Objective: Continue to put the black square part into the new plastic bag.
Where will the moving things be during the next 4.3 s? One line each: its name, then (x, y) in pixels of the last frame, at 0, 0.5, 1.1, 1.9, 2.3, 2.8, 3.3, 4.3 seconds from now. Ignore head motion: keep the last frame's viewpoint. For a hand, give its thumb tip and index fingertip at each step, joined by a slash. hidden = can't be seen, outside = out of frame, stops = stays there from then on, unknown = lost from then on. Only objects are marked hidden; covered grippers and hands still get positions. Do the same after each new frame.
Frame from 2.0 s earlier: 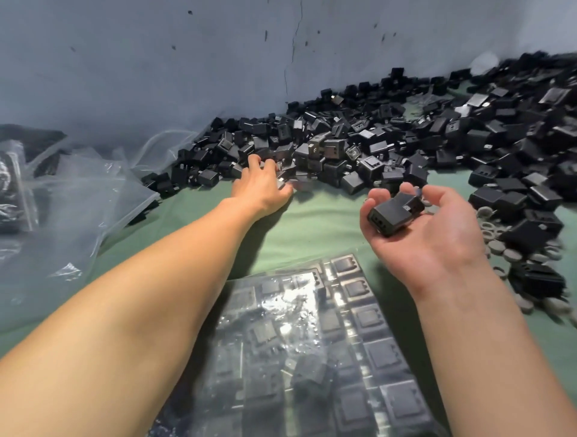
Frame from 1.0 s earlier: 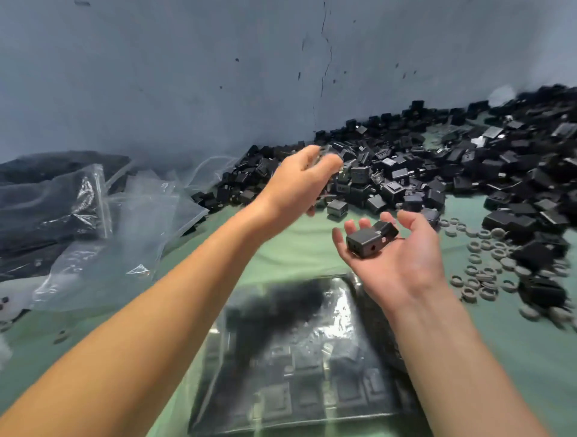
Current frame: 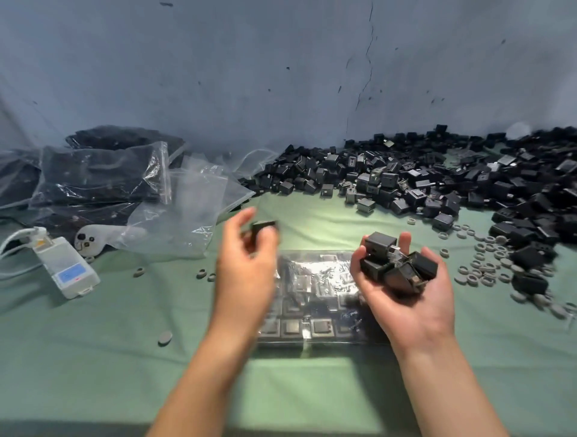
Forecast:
clear zip bag of black parts: (316, 297) (316, 297) (311, 297) (387, 301) (387, 301) (316, 299) stops
handful of black square parts: (397, 265) (409, 291) (382, 254) (326, 278) (375, 270) (393, 267) (383, 268) (375, 266)
black square part: (263, 232) (237, 308) hidden hidden hidden hidden hidden hidden
black square part: hidden hidden hidden (273, 272) (235, 301) (276, 306) (283, 310) hidden
left hand: (271, 228)/(262, 210) (258, 291)/(256, 296) (261, 294)/(258, 285) (297, 256)/(285, 246) (234, 301)/(241, 286) (269, 299)/(266, 291) (249, 278)/(229, 250) (268, 272)/(277, 267)
right hand: (419, 243)/(405, 230) (426, 266)/(413, 252) (395, 230)/(382, 217) (325, 251)/(316, 238) (378, 247)/(370, 226) (399, 246)/(392, 224) (385, 245)/(379, 228) (378, 242)/(364, 223)

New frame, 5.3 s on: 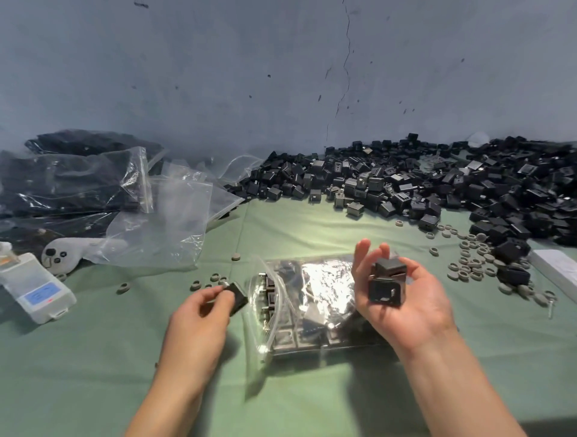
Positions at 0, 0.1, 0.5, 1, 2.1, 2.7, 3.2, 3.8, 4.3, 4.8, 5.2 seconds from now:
clear zip bag of black parts: (325, 305) (325, 305) (327, 303) (331, 301) (334, 302) (305, 282) (305, 282) (345, 299) (335, 302) (335, 302) (347, 300)
handful of black square parts: (388, 282) (393, 282) (402, 278) (402, 274) (418, 273) (359, 269) (410, 258) (449, 259) (380, 250) hidden hidden
black square part: (234, 298) (255, 296) (270, 300) (312, 314) hidden hidden hidden hidden hidden hidden hidden
black square part: hidden hidden hidden hidden hidden (353, 297) (263, 295) hidden hidden hidden hidden
black square part: hidden hidden hidden hidden hidden hidden hidden hidden (371, 219) (238, 272) (294, 312)
black square part: hidden hidden hidden hidden hidden hidden hidden hidden hidden (336, 280) (413, 244)
left hand: (228, 290)/(230, 286) (250, 291)/(252, 289) (277, 289)/(271, 292) (283, 297)/(282, 280) (277, 291)/(276, 281) (375, 300)/(363, 273) (267, 300)/(268, 283) (272, 300)/(269, 285) (257, 251)/(266, 246) (235, 270)/(232, 272) (267, 276)/(269, 308)
right hand: (391, 250)/(380, 236) (397, 252)/(385, 237) (405, 251)/(398, 235) (405, 246)/(397, 230) (424, 247)/(419, 233) (362, 248)/(357, 239) (407, 236)/(405, 228) (445, 239)/(439, 232) (388, 203)/(353, 216) (323, 235)/(306, 221) (415, 232)/(411, 211)

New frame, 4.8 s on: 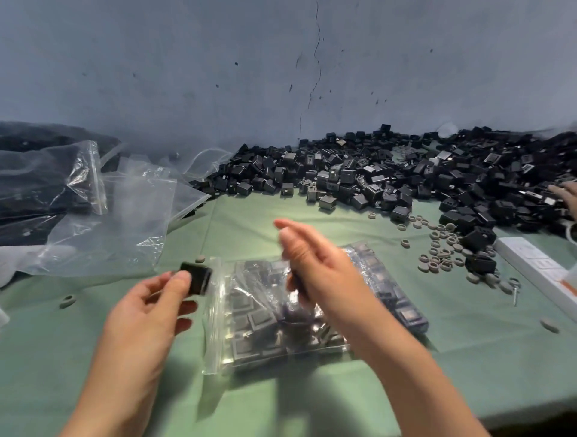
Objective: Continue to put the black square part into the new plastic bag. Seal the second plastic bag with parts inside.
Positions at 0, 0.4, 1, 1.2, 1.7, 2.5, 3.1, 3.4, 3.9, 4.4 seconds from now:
clear zip bag of black parts: (293, 314) (310, 305) (340, 295) (340, 295) (336, 295) (319, 299) (250, 174) (295, 97) (297, 253) (287, 259)
black square part: (195, 278) (261, 318) hidden hidden hidden hidden hidden hidden hidden hidden
black square part: (298, 284) (382, 239) (268, 251) (218, 270) (233, 303) hidden hidden hidden hidden hidden
left hand: (190, 277)/(188, 278) (229, 280)/(234, 314) (229, 262)/(245, 259) (198, 273)/(206, 268) (221, 299)/(233, 305) (222, 247)/(218, 276) (193, 17)/(199, 20) (203, 114)/(218, 136) (257, 313)/(273, 337) (256, 314)/(267, 324)
right hand: (281, 236)/(267, 219) (383, 226)/(379, 204) (255, 260)/(252, 234) (228, 281)/(231, 239) (250, 301)/(243, 276) (229, 367)/(233, 360) (355, 60)/(340, 63) (368, 110)/(355, 118) (362, 290)/(358, 295) (268, 310)/(265, 325)

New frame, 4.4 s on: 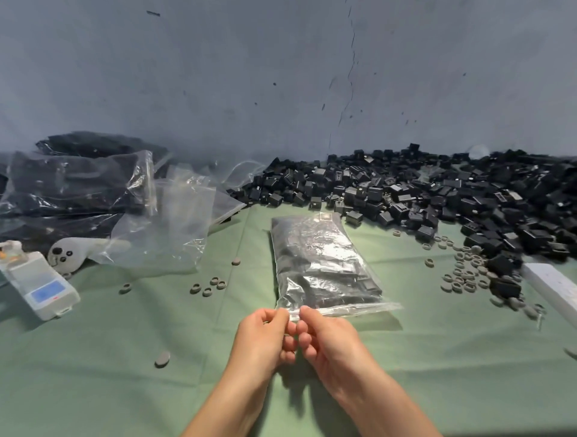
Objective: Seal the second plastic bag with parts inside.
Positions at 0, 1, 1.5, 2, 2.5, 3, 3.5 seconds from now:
clear zip bag of black parts: (321, 267) (316, 268) (315, 269) (309, 273) (305, 277) (307, 280) (224, 226)
left hand: (286, 314)/(296, 324) (283, 308)/(286, 322) (264, 297)/(270, 313) (294, 301)/(301, 322) (344, 324)/(346, 338) (262, 323)/(267, 338) (146, 143)/(182, 156)
right hand: (298, 312)/(296, 325) (334, 308)/(340, 310) (361, 308)/(375, 311) (367, 319)/(365, 322) (356, 324)/(358, 336) (367, 322)/(371, 328) (335, 153)/(325, 165)

